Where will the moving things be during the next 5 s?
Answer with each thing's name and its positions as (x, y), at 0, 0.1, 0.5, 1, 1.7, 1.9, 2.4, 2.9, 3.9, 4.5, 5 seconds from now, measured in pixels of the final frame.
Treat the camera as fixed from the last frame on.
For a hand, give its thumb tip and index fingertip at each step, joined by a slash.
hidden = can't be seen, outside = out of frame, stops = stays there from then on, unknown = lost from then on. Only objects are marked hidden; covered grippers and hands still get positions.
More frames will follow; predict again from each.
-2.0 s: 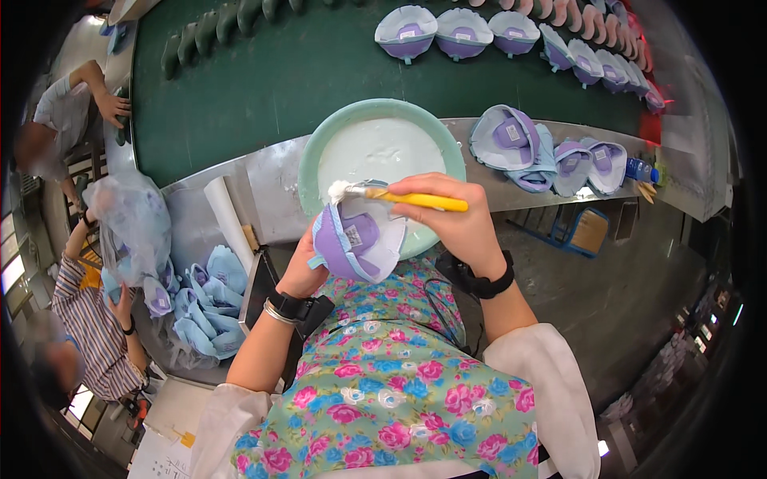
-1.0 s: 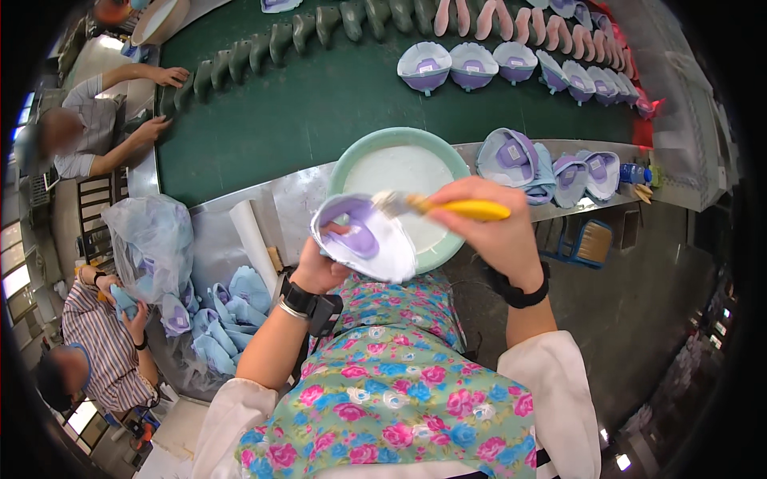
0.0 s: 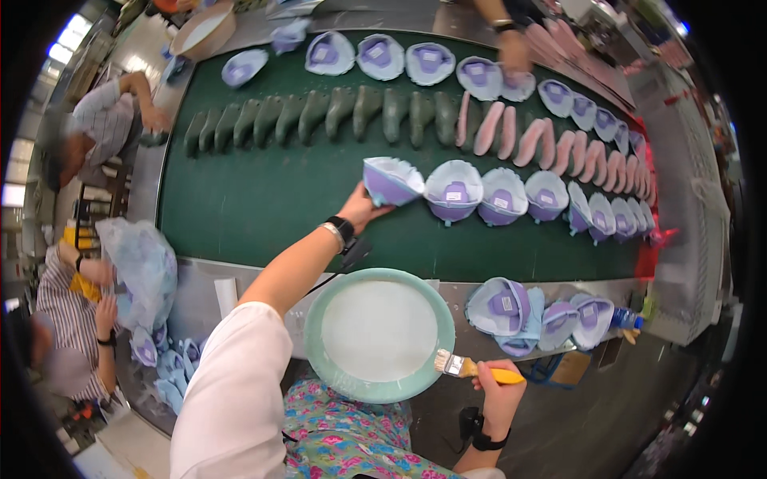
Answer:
yellow-handled glue brush: (476, 369) (476, 369) (481, 371) (366, 383) (361, 395) (360, 396) (356, 397) (260, 391) (421, 379) (408, 338) (406, 352)
purple and blue shoe upper: (393, 182) (397, 196) (444, 194) stops
purple and blue shoe upper: hidden hidden hidden hidden (217, 374) (217, 374) (193, 324) (151, 358) (238, 472) (326, 397) (356, 382)
stack of light blue shoe uppers: (180, 371) (180, 371) (180, 371) (200, 366) (188, 262) stops
left hand: (380, 194)/(379, 181) (378, 219)/(378, 206) (197, 363)/(181, 344) (198, 390)/(204, 389) (176, 340)/(185, 333) (221, 380)/(226, 387) (240, 313)/(246, 310) (217, 347)/(211, 326) (265, 457)/(286, 440) (310, 390)/(307, 360) (330, 379)/(332, 346)
right hand: (483, 363)/(485, 366) (484, 364)/(487, 365) (484, 347)/(475, 356) (359, 349)/(369, 371) (356, 361)/(363, 383) (355, 362)/(361, 383) (353, 366)/(358, 383) (243, 397)/(222, 369) (421, 377)/(425, 375) (407, 343)/(413, 335) (407, 362)/(411, 347)

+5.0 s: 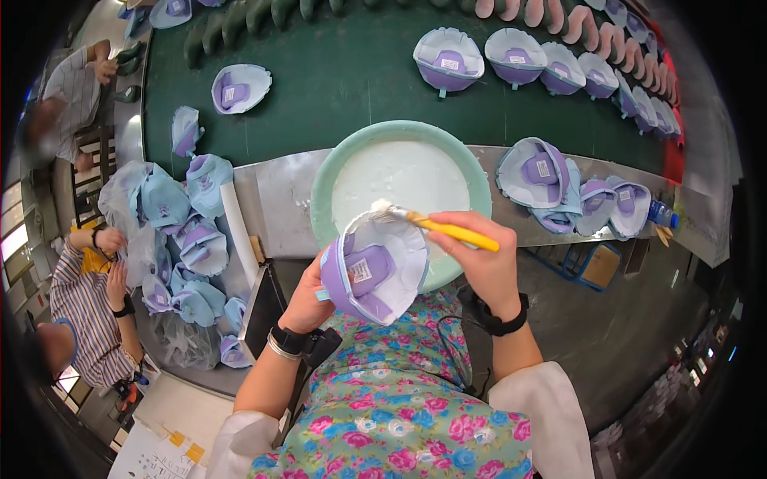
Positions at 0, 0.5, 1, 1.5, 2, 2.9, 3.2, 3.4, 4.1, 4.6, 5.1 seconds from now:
yellow-handled glue brush: (434, 225) (433, 293) (425, 255) (475, 272) (498, 258) (341, 216) (298, 264) (294, 290) (412, 227) (394, 239) (415, 269)
purple and blue shoe upper: (374, 267) (349, 243) (329, 276) (351, 270) (392, 34) (404, 44) stops
purple and blue shoe upper: (240, 89) (240, 89) (240, 89) (240, 89) (240, 89) (344, 147) (302, 202) (298, 233) (312, 335) (330, 263) (334, 252)
left hand: (347, 278)/(344, 239) (324, 260)/(312, 219) (322, 244)/(342, 236) (329, 232)/(347, 214) (385, 64)/(376, 47) (281, 166)/(273, 142) (248, 246)/(248, 197) (264, 269)/(242, 207) (287, 344)/(294, 293) (302, 277)/(301, 244) (308, 267)/(302, 234)
right hand: (436, 238)/(439, 218) (429, 288)/(439, 285) (429, 262)/(432, 243) (481, 256)/(488, 261) (507, 243)/(510, 252) (305, 214)/(292, 180) (274, 272)/(262, 243) (264, 298)/(256, 263) (408, 231)/(418, 220) (397, 253)/(403, 234) (413, 260)/(419, 267)

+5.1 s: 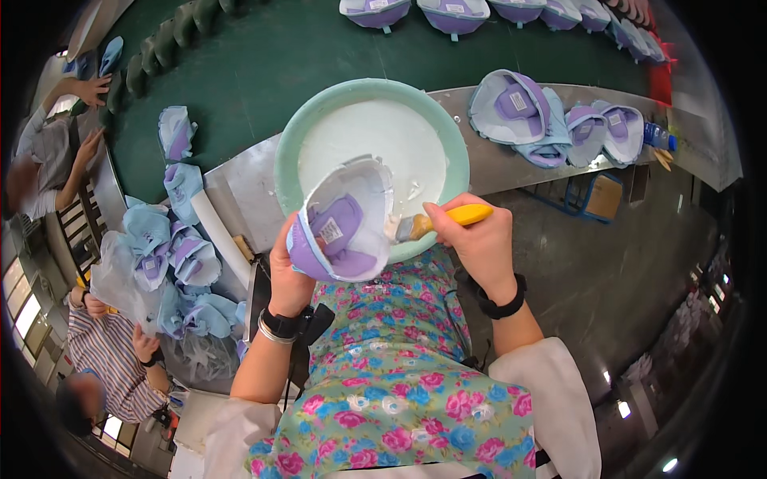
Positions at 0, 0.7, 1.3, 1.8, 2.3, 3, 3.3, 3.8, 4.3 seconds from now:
yellow-handled glue brush: (435, 222) (438, 230) (511, 199) (475, 183) (329, 175) (339, 125) outside (229, 256) outside
purple and blue shoe upper: (343, 223) (341, 257) (270, 92) (326, 15) stops
purple and blue shoe upper: (175, 132) (175, 132) (175, 132) (175, 132) (207, 104) (215, 58) outside (118, 166) (306, 337)
left hand: (320, 245)/(305, 211) (314, 242)/(334, 229) (251, 111)/(257, 88) (263, 86)/(256, 66) (215, 152)/(213, 134) (86, 122)/(72, 101) (165, 42)/outside (229, 181)/(154, 82) (289, 316)/(313, 277)
right hand: (432, 213)/(439, 219) (444, 237)/(443, 220) (525, 177)/(523, 193) (495, 158)/(492, 180) (301, 167)/(286, 137) (302, 163)/(295, 99) (334, 43)/outside (204, 302)/(165, 212) unknown

